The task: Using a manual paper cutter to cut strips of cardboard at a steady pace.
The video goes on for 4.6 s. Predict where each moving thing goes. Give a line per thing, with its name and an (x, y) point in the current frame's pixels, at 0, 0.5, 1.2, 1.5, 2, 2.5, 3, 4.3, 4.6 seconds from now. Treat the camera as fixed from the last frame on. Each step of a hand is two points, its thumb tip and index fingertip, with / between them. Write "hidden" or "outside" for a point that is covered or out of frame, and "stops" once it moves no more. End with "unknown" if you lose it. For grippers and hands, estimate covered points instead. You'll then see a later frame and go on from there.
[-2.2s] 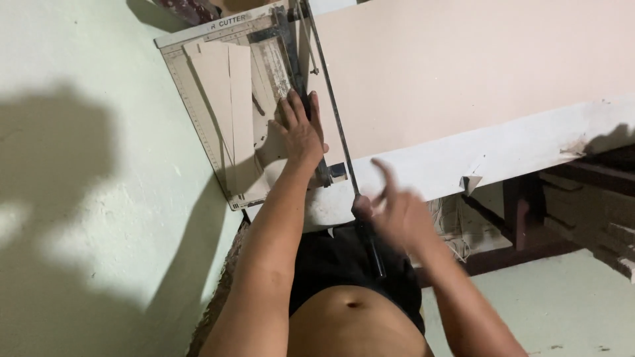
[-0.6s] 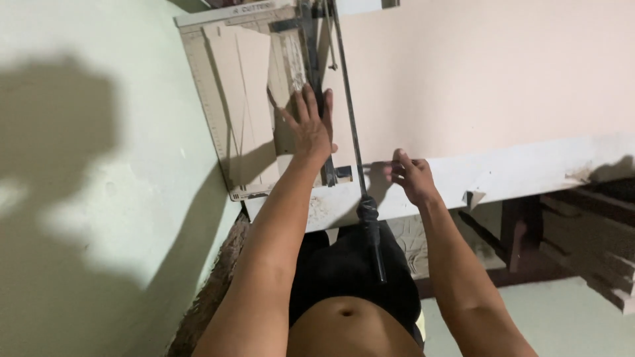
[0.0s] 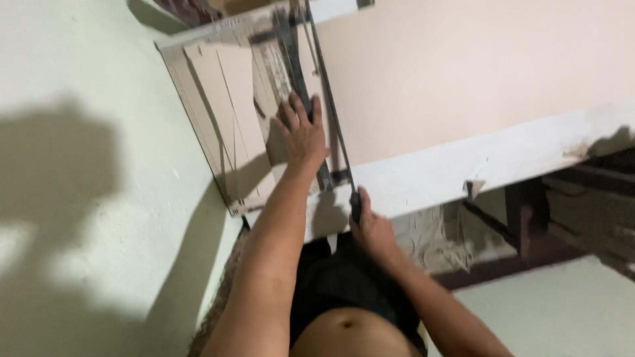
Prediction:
large beige cardboard sheet: (471, 71) (476, 68) (468, 76) (455, 67) (463, 65) (472, 59) (463, 67) stops
beige cardboard strip: (319, 99) (323, 100) (240, 110) (233, 109) (233, 109) (233, 109) hidden hidden hidden
beige cardboard strip: hidden hidden hidden hidden hidden (322, 96) (261, 122) (235, 112) (235, 112)
left hand: (328, 152)/(316, 97) (318, 110)/(318, 108) (264, 142)/(214, 111) (292, 129)/(266, 90) (324, 151)/(314, 96) (339, 131)/(334, 112) (289, 184)/(288, 189) (327, 156)/(317, 107) (321, 158)/(315, 108)
right hand: (351, 219)/(361, 187) (368, 231)/(380, 190) (395, 154)/(391, 165) (394, 145)/(388, 150) (342, 230)/(373, 185) (373, 221)/(377, 191) (332, 119)/(326, 111) (401, 147)/(401, 156) (354, 223)/(374, 181)

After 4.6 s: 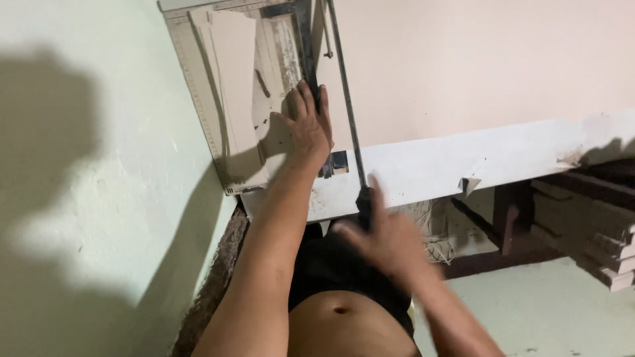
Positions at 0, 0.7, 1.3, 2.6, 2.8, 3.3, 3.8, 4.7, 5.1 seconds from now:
large beige cardboard sheet: (476, 61) (484, 68) (480, 78) (472, 81) (477, 75) (479, 68) (481, 69) (492, 74) (499, 74)
beige cardboard strip: hidden (330, 89) (324, 139) (236, 86) (236, 86) (236, 86) hidden hidden hidden
beige cardboard strip: hidden hidden hidden hidden hidden (332, 86) (243, 89) stops
left hand: (323, 145)/(322, 93) (340, 165)/(338, 175) (335, 217)/(326, 220) (336, 138)/(325, 84) (330, 139)/(322, 86) (337, 133)/(335, 99) (266, 167)/(266, 169) (332, 143)/(325, 89) (334, 142)/(341, 105)
right hand: (354, 213)/(377, 173) (411, 149)/(410, 153) (429, 143)/(430, 152) (394, 141)/(388, 157) (367, 190)/(382, 164) (354, 225)/(376, 187) (429, 139)/(429, 154) (348, 222)/(373, 182) (362, 228)/(383, 186)

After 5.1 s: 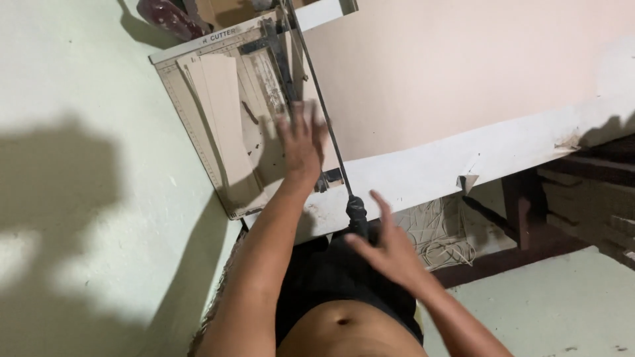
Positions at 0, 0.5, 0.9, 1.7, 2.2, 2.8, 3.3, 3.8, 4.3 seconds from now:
paper cutter blade arm with black handle: (343, 170) (343, 170) (343, 170) (344, 168) (341, 167) (344, 166) (344, 166) (337, 154) (346, 168)
large beige cardboard sheet: (456, 73) (459, 73) (439, 86) (440, 78) (451, 76) (453, 84) (423, 74) (429, 71) (438, 78)
beige cardboard strip: (315, 104) (226, 123) (224, 116) (224, 116) (224, 116) hidden hidden hidden hidden
beige cardboard strip: hidden hidden hidden hidden (313, 108) (231, 122) (226, 119) stops
left hand: (322, 155)/(324, 120) (262, 187)/(261, 189) (308, 143)/(304, 117) (318, 154)/(304, 110) (321, 155)/(313, 112) (261, 183)/(265, 182) (327, 153)/(306, 107) (320, 154)/(306, 106) (333, 165)/(325, 174)
right hand: (350, 234)/(369, 192) (411, 138)/(406, 154) (385, 163)/(382, 176) (349, 211)/(364, 179) (346, 233)/(363, 192) (418, 146)/(417, 156) (383, 149)/(380, 162) (348, 210)/(356, 184) (392, 167)/(397, 166)

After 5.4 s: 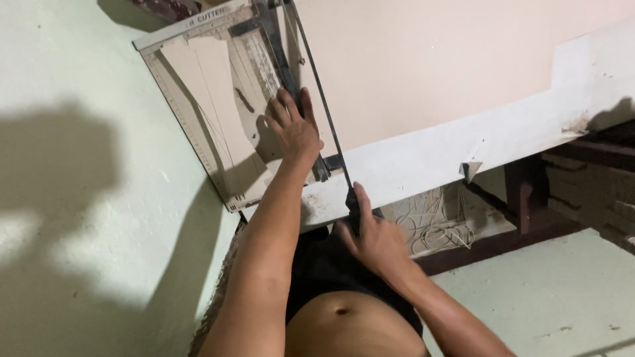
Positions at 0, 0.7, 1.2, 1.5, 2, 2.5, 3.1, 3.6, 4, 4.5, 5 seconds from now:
large beige cardboard sheet: (427, 60) (432, 60) (529, 100) (502, 75) (470, 45) (443, 75) (414, 57) (415, 60) (423, 62) (429, 60) (410, 65)
beige cardboard strip: hidden (301, 96) (214, 111) (214, 110) (218, 115) (211, 113) (201, 104) (201, 104) (201, 104) hidden hidden
beige cardboard strip: hidden hidden hidden hidden hidden hidden hidden hidden (313, 93) (252, 101) (218, 111)
left hand: (319, 144)/(303, 92) (328, 167)/(325, 175) (262, 145)/(211, 109) (259, 151)/(205, 132) (258, 172)/(210, 156) (253, 163)/(204, 150) (314, 133)/(291, 78) (316, 142)/(300, 92) (319, 144)/(304, 90) (293, 178)/(294, 184) (325, 146)/(304, 96)
right hand: (337, 227)/(358, 182) (403, 156)/(409, 150) (563, 206)/(578, 169) unknown

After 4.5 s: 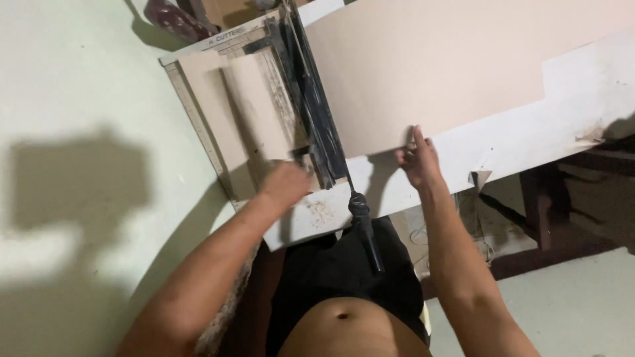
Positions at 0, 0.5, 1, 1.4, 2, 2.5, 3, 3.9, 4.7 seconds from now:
large beige cardboard sheet: (427, 71) (408, 76) (417, 72) (417, 72) (408, 78) (402, 76) (397, 73) stops
beige cardboard strip: (261, 111) (230, 120) (230, 120) (230, 120) hidden hidden hidden hidden hidden
beige cardboard strip: hidden hidden (320, 100) (313, 108) (224, 118) (224, 118) (224, 118) hidden hidden
beige cardboard strip: hidden hidden hidden hidden hidden hidden (316, 109) (222, 115) (222, 115)
left hand: (299, 185)/(300, 190) (330, 154)/(309, 107) (324, 154)/(310, 105) (338, 170)/(336, 174) (323, 154)/(307, 109) (325, 155)/(309, 104) (342, 153)/(335, 148) (326, 147)/(309, 102) (345, 155)/(339, 145)
right hand: (417, 129)/(412, 145) (387, 143)/(383, 159) (351, 214)/(359, 182) (386, 171)/(401, 167) (391, 147)/(389, 158) (352, 229)/(362, 188) (378, 197)/(380, 181) (377, 141)/(376, 166) (373, 207)/(375, 184)

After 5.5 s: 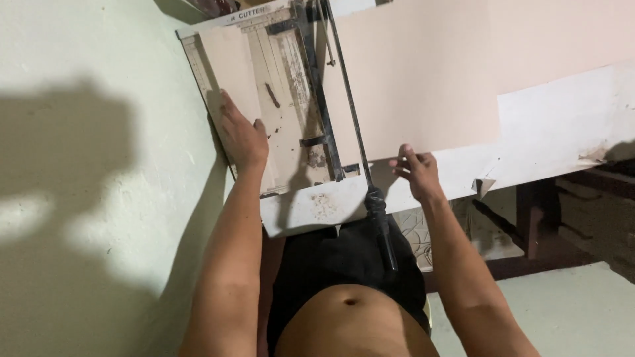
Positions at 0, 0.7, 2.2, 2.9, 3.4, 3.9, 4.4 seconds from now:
large beige cardboard sheet: (412, 79) (412, 72) (404, 72) (406, 74) (406, 74) (405, 96) (395, 78)
beige cardboard strip: hidden hidden hidden (339, 87) (278, 104) (235, 94) (240, 97)
left hand: (261, 122)/(221, 93) (339, 142)/(330, 92) (332, 143)/(330, 99) (342, 142)/(338, 96) (298, 171)/(296, 175) (272, 138)/(222, 108) (343, 141)/(327, 89)
right hand: (405, 147)/(402, 156) (359, 218)/(375, 183) (399, 137)/(391, 154) (362, 218)/(380, 183) (411, 154)/(412, 159) (418, 160)/(422, 166) (396, 140)/(390, 152)

